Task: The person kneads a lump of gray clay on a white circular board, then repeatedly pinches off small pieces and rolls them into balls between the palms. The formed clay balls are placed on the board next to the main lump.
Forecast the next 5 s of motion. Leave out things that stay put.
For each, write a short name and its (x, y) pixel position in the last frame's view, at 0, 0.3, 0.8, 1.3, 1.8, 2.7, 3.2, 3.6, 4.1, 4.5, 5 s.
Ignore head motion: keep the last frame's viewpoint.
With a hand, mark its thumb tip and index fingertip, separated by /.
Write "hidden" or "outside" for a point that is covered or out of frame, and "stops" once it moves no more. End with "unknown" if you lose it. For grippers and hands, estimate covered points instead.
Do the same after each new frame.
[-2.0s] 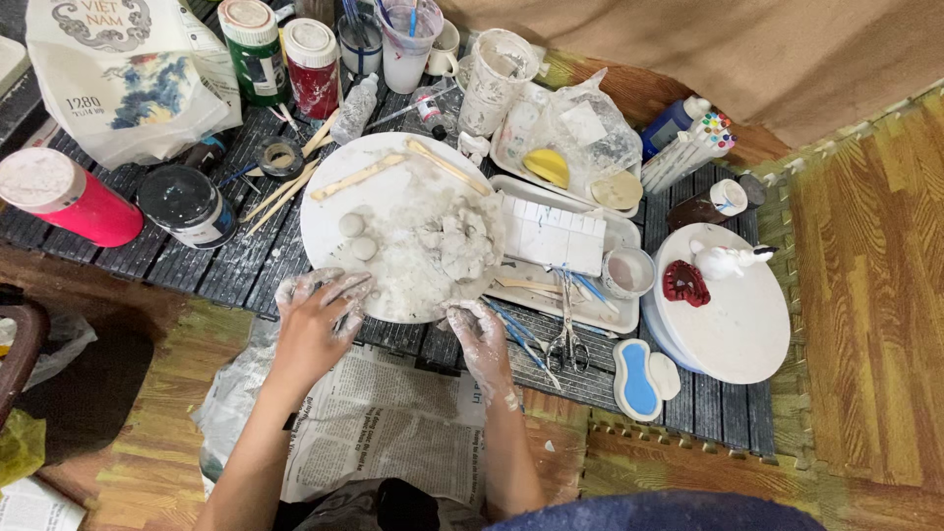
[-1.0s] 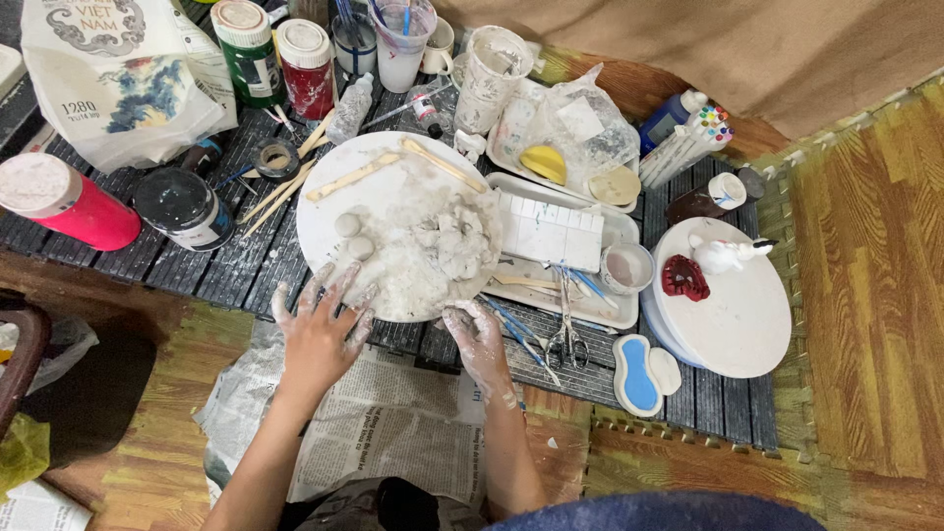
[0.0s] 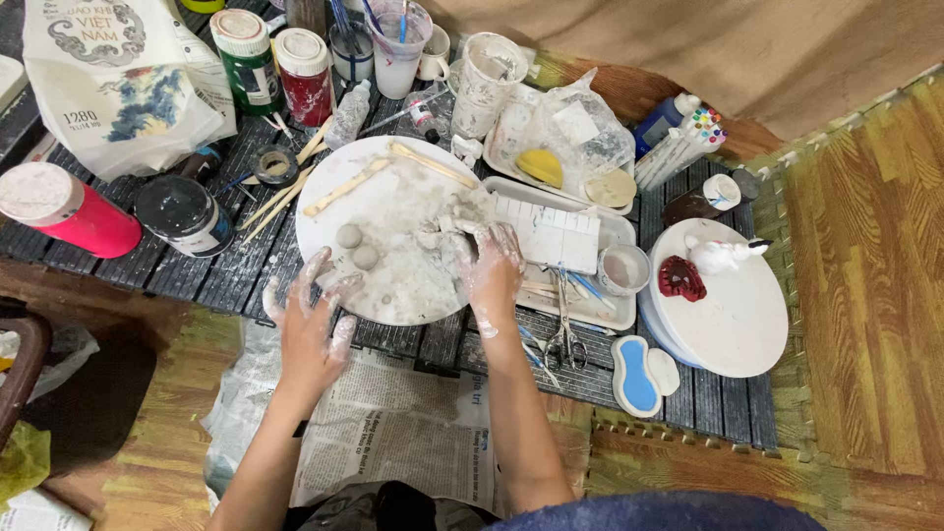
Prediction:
lump of gray clay: (450, 240) (447, 245) (449, 245) (452, 248) (452, 248) (452, 248) (452, 248) (452, 248) (449, 243) (464, 216) (464, 216)
left hand: (356, 316)/(355, 283) (349, 310)/(357, 279) (362, 322)/(377, 299) (421, 335)/(418, 308) (419, 334)/(418, 316) (417, 343)/(418, 322) (409, 342)/(415, 326) (385, 322)/(390, 311) (359, 308)/(366, 291) (360, 315)/(346, 308) (319, 287)/(315, 265)
right hand: (452, 238)/(466, 222) (459, 241)/(463, 231) (492, 246)/(496, 233) (435, 319)/(437, 304) (430, 329)/(439, 298) (425, 341)/(429, 329) (430, 336)/(432, 326) (465, 285)/(470, 280) (455, 264)/(475, 256) (464, 292)/(473, 279) (405, 306)/(407, 293)

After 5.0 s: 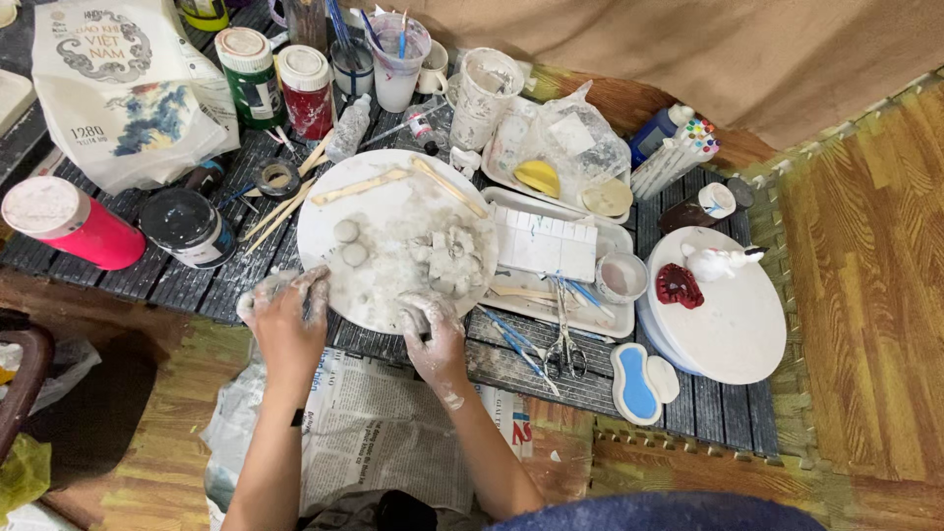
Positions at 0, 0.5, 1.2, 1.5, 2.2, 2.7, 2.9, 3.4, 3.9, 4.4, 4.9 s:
left hand: (320, 295)/(316, 273) (354, 297)/(347, 276) (382, 302)/(381, 268) (390, 306)/(389, 273) (385, 308)/(398, 285) (384, 326)/(396, 300) (374, 316)/(381, 286) (364, 309)/(374, 277) (379, 330)/(383, 304) (424, 332)/(417, 309) (373, 333)/(366, 315)
right hand: (405, 314)/(407, 300) (413, 293)/(409, 269) (418, 328)/(414, 293) (430, 297)/(427, 264) (440, 294)/(439, 268) (442, 292)/(439, 267) (435, 294)/(428, 267) (424, 306)/(417, 278) (466, 303)/(463, 296) (464, 308)/(462, 305) (492, 281)/(487, 290)

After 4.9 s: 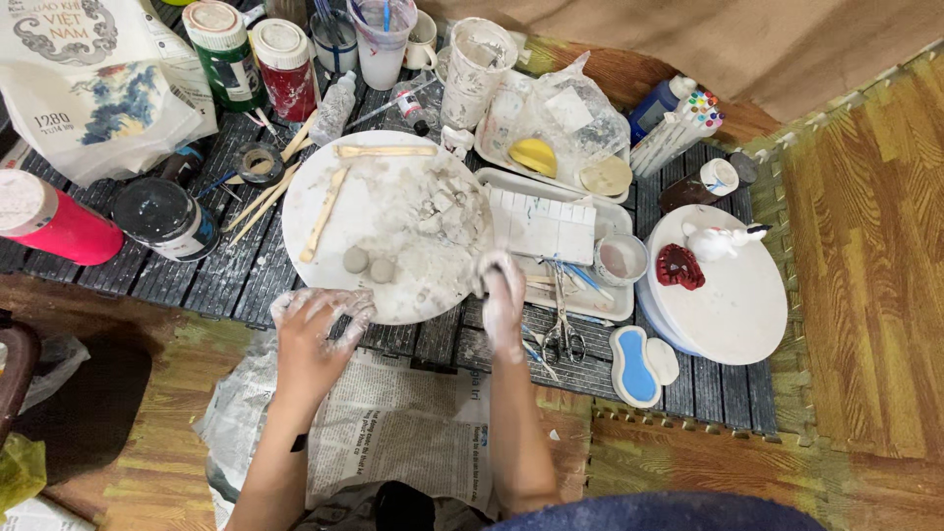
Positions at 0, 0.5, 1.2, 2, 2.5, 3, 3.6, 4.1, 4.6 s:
lump of gray clay: (450, 209) (443, 211) (447, 221) (444, 226) (438, 232) stops
left hand: (364, 321)/(355, 303) (356, 327)/(347, 303) (357, 321)/(350, 300) (352, 321)/(344, 304) (349, 324)/(340, 302) (343, 326)/(335, 303) (351, 326)/(343, 307) (350, 324)/(339, 306) (345, 322)/(336, 302)
right hand: (487, 265)/(481, 275) (444, 160)/(448, 166) (445, 170)/(454, 174) (412, 238)/(435, 180) (411, 227)/(430, 197) (479, 199)/(507, 155) (582, 250)/(512, 192) (425, 259)/(448, 208) (472, 254)/(501, 224)

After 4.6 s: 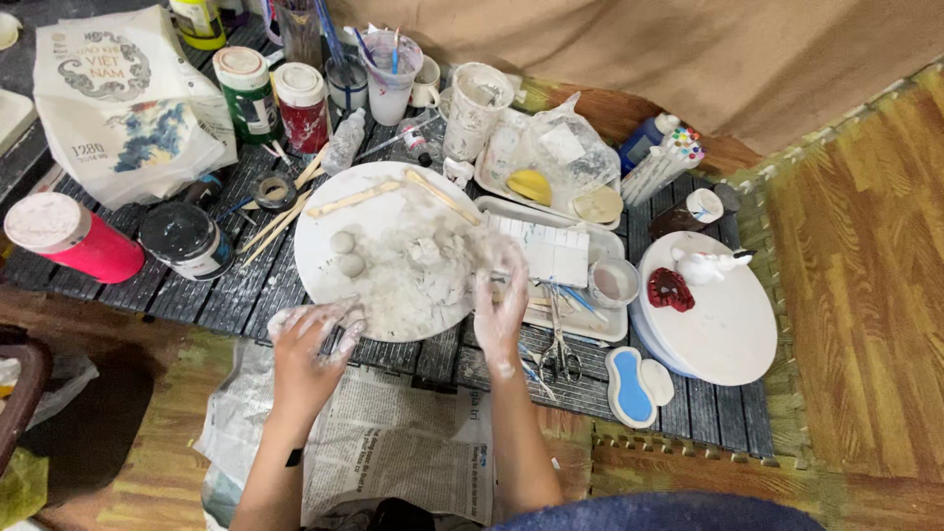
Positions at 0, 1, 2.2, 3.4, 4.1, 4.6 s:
left hand: (356, 332)/(348, 313) (377, 358)/(377, 330) (385, 338)/(369, 328) (373, 340)/(367, 323) stops
right hand: (478, 269)/(504, 240) (411, 334)/(408, 322) (493, 284)/(513, 253) (468, 227)/(486, 200) (458, 236)/(461, 216) (457, 239)/(467, 222)

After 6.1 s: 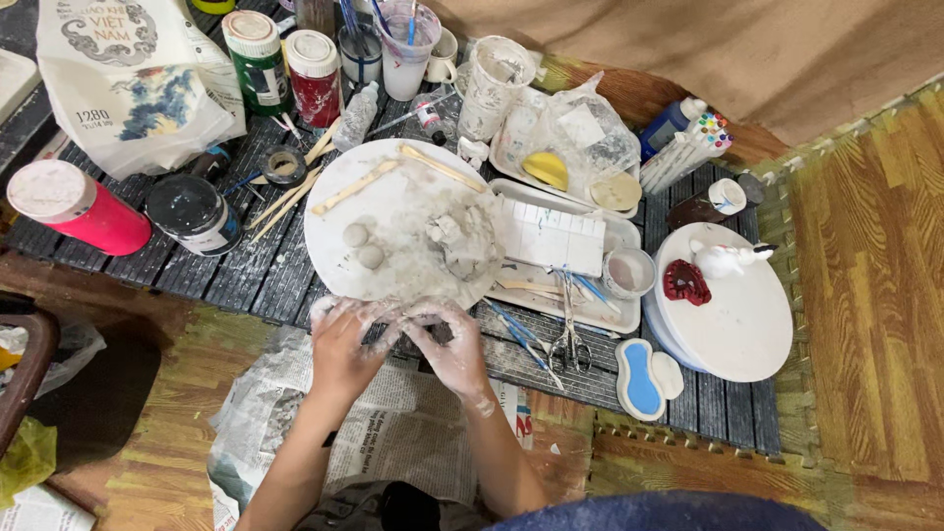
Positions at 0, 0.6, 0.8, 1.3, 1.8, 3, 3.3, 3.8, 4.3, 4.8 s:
small piece of gray clay: (404, 316) (408, 315) hidden hidden hidden hidden hidden (400, 265) (431, 277) (436, 273)
left hand: (395, 331)/(382, 301) (348, 262)/(403, 248) (362, 265)/(416, 249) (331, 235)/(399, 200) (295, 264)/(361, 189) (335, 215)/(391, 179) (345, 216)/(394, 180) (352, 226)/(406, 191) (422, 288)/(423, 270) (387, 287)/(390, 261)
right hand: (406, 326)/(408, 316) (404, 328)/(406, 304) (426, 291)/(429, 257) (367, 220)/(386, 165) (356, 237)/(378, 172) (389, 229)/(390, 196) (443, 198)/(427, 170) (390, 276)/(396, 256) (439, 288)/(448, 275) (435, 284)/(441, 269)

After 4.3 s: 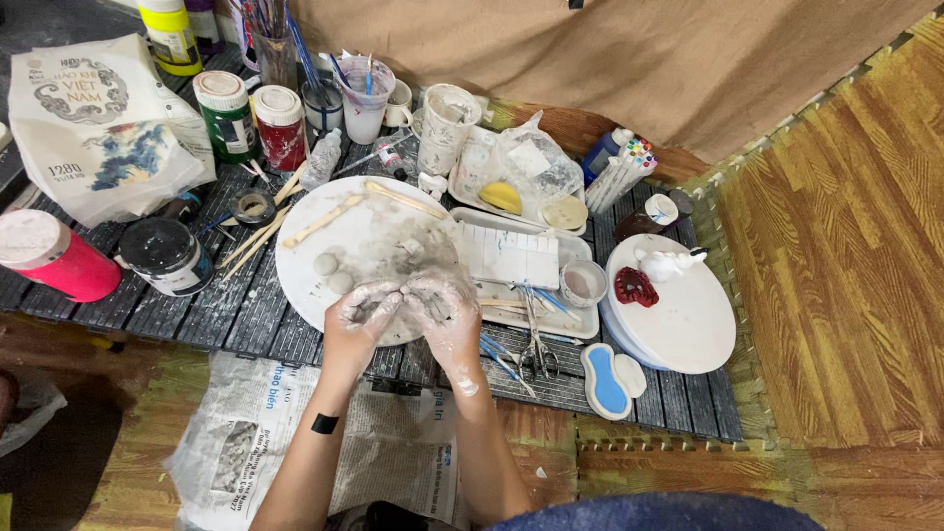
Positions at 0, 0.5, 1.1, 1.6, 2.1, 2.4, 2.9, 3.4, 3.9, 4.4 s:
small piece of gray clay: (401, 292) (406, 288) hidden hidden (405, 273) stops
left hand: (394, 304)/(394, 288) (361, 304)/(363, 279) (345, 346)/(349, 314) (341, 349)/(349, 318) (362, 350)/(369, 322) (362, 355)/(371, 325) (375, 334)/(364, 320) (372, 335)/(370, 317) (373, 334)/(370, 317) (368, 330)/(361, 290)
right hand: (409, 300)/(417, 288) (406, 299)/(410, 285) (385, 327)/(382, 314) (386, 326)/(383, 307) (399, 324)/(397, 315) (399, 326)/(399, 315) (429, 284)/(433, 280) (439, 267)/(448, 242) (437, 278)/(452, 241) (398, 324)/(400, 306)

